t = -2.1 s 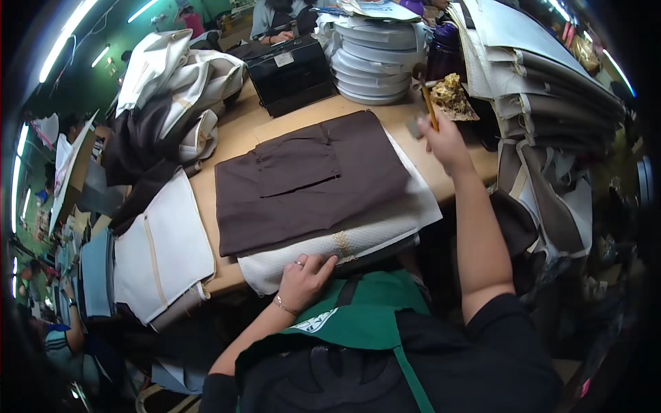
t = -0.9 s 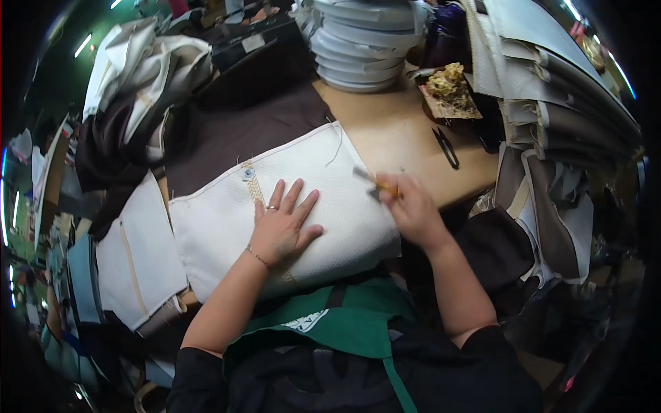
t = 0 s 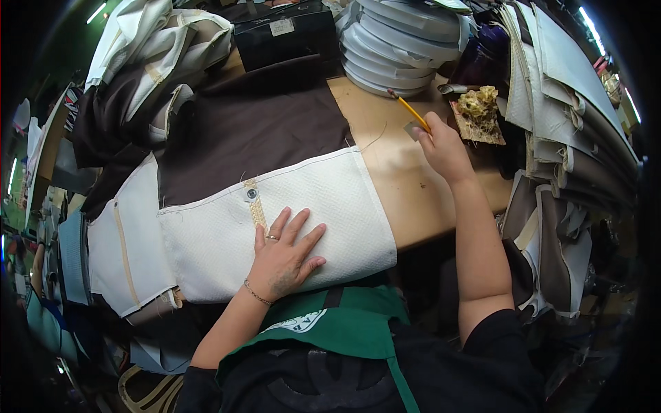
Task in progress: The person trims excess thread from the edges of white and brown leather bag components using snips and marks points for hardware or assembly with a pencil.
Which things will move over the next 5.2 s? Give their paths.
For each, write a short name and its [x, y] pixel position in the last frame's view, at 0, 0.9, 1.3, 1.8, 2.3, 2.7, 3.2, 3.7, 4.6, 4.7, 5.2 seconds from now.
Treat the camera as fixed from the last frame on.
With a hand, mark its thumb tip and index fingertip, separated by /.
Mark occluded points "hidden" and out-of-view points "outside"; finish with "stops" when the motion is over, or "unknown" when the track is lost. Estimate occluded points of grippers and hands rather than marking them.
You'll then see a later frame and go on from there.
yellow pencil: [411, 110] [358, 212] [360, 214] [364, 210] [390, 118] [382, 125] [381, 128] [382, 127] [330, 145] [328, 142] [336, 134]
small grey template card: [412, 131] [348, 163] [349, 162] [351, 161] [353, 162] [352, 163] [351, 163] [353, 162] [340, 164] stops
white bag panel with brown lining: [266, 186] [274, 182] [273, 181] [274, 180] [274, 180] [272, 182] [271, 182] [272, 181] [292, 175] [286, 177] [309, 174]
left hand: [320, 258]/[318, 230] [344, 175]/[342, 165] [345, 174]/[343, 162] [346, 172]/[347, 160] [347, 172]/[348, 160] [348, 172]/[347, 161] [347, 173]/[347, 160] [349, 172]/[348, 161] [317, 210]/[314, 182] [296, 244]/[292, 211] [317, 275]/[307, 232]
right hand: [416, 132]/[424, 129] [376, 224]/[384, 220] [378, 224]/[384, 220] [377, 219]/[387, 216] [350, 128]/[367, 140] [345, 138]/[363, 146] [350, 141]/[362, 146] [352, 139]/[364, 146] [344, 171]/[343, 151] [344, 167]/[345, 151] [342, 165]/[350, 161]

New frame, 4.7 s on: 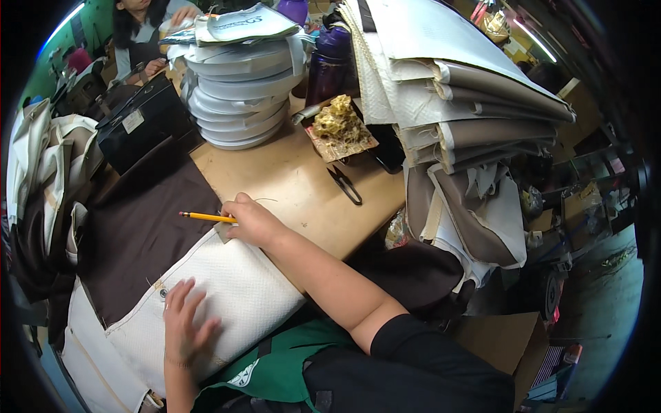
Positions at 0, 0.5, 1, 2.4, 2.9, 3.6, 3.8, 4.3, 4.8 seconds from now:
yellow pencil: [209, 217] [207, 211] [214, 255] [171, 268] [168, 266] [151, 310] stops
small grey template card: [223, 232] [218, 241] [232, 248] [185, 288] [182, 288] [163, 320] stops
white bag panel with brown lining: [184, 266] [202, 254] [218, 248] [196, 265] [196, 271] [204, 263] stops
left hand: [219, 322]/[202, 294] [251, 339]/[225, 305] [179, 330]/[152, 311] [133, 316]/[142, 326] [179, 337]/[169, 330] [185, 335]/[166, 325] stops
right hand: [231, 234]/[227, 218] [223, 238]/[230, 231] [243, 250]/[241, 246] [182, 279]/[185, 274] [178, 280]/[180, 275] [164, 310]/[162, 304] stops

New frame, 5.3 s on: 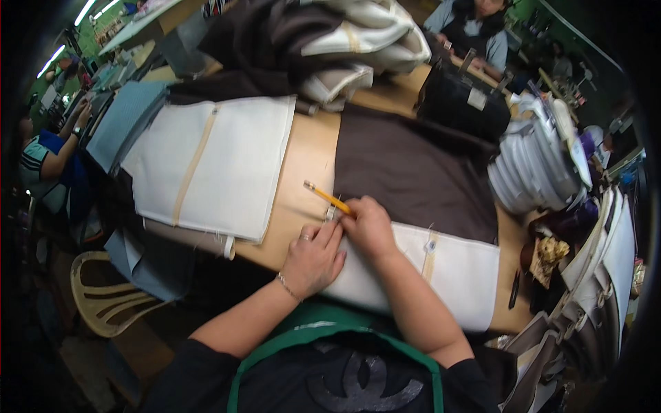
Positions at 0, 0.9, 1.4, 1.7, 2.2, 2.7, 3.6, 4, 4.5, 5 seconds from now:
yellow pencil: [329, 198] [327, 196] [376, 187] [373, 200] [368, 201] [370, 199] [383, 191] [388, 193] [382, 187] [317, 197]
small grey template card: [338, 216] [335, 215] [341, 222] [337, 223] hidden hidden [338, 219] [342, 220] [341, 220] [323, 219]
right hand: [343, 214]/[344, 210] [341, 215]/[345, 209] [343, 190]/[348, 200] [328, 200]/[344, 209] [326, 201]/[341, 210] [328, 200]/[340, 208] [338, 195]/[349, 204] [339, 191]/[353, 202] [337, 196]/[347, 204] [329, 221]/[330, 209]

